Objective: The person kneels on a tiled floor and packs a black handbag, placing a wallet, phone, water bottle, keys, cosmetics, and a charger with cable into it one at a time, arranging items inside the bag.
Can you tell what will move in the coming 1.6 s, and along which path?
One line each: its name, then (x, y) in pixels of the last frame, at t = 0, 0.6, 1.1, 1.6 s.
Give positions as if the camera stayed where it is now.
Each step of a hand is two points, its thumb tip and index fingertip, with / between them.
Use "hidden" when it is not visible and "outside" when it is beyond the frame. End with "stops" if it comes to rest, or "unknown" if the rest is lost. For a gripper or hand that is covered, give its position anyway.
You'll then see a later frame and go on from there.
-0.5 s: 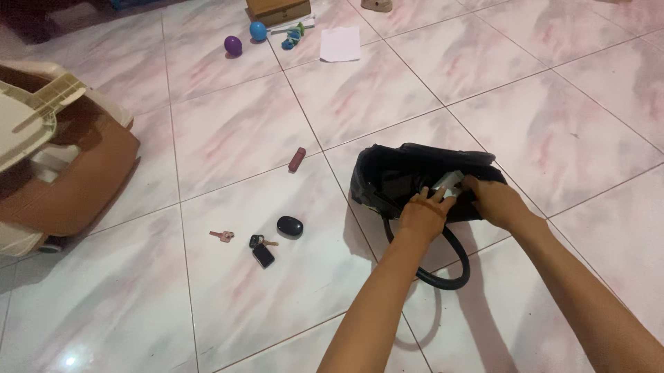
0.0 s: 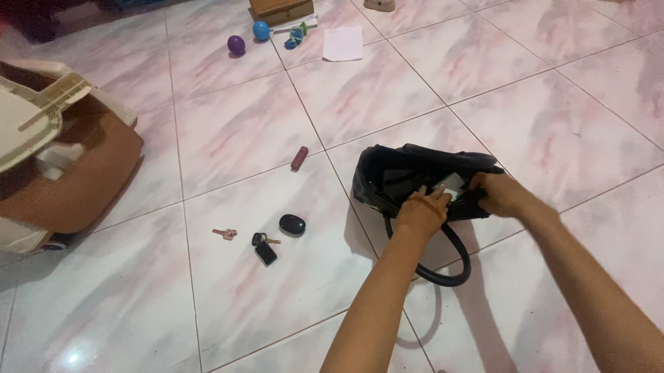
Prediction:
right hand: (486, 201)/(473, 186) (501, 186)/(498, 189) (513, 189)/(503, 179) (522, 204)/(522, 204)

